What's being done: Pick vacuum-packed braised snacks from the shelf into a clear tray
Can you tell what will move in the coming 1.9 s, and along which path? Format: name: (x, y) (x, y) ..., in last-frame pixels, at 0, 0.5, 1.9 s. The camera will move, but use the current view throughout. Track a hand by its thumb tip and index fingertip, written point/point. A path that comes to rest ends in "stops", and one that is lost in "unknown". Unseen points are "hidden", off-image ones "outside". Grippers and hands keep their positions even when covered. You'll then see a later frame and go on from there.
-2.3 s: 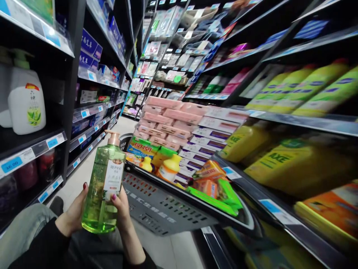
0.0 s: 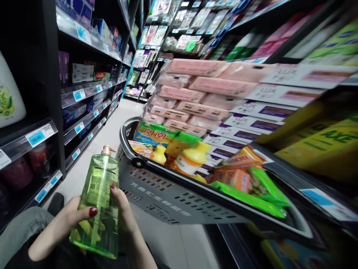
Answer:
clear green pump bottle: (99, 203) (108, 203) (84, 214)
left hand: (100, 207)/(109, 198) (102, 236)/(105, 206) (55, 215)/(101, 231)
right hand: (110, 182)/(99, 179) (118, 206)/(105, 183) (102, 211)/(96, 185)

